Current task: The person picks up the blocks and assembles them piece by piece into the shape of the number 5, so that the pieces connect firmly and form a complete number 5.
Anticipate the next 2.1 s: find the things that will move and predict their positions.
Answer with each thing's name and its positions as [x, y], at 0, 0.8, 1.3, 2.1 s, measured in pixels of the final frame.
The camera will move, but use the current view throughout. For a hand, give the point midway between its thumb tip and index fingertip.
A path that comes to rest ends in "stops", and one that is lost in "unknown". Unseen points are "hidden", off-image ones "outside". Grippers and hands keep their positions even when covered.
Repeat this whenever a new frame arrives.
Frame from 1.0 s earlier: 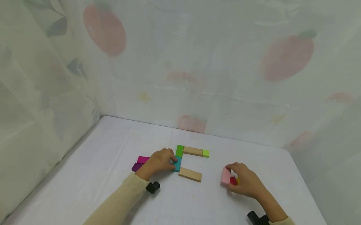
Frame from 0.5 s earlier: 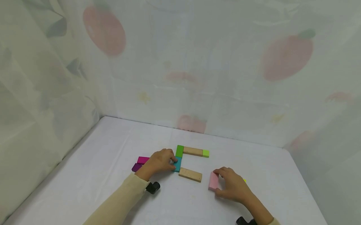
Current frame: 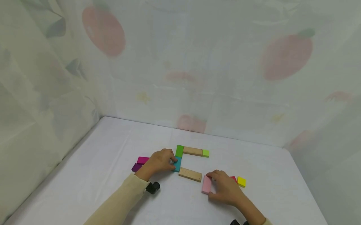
right hand: [203, 186] [200, 188] [199, 187] [222, 183]

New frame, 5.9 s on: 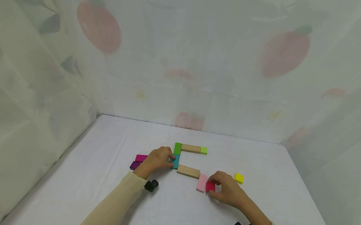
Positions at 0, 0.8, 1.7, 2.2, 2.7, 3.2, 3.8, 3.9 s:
red square block: [210, 187] [201, 191] [197, 194] stops
right hand: [204, 189] [195, 194] [191, 196] [190, 196] [190, 196] [194, 191] [208, 185] [211, 184]

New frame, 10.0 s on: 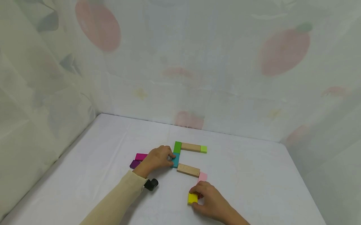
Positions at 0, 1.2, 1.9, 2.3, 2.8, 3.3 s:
left hand: [170, 163] [170, 162] [170, 159] [159, 154] [146, 156] [135, 164]

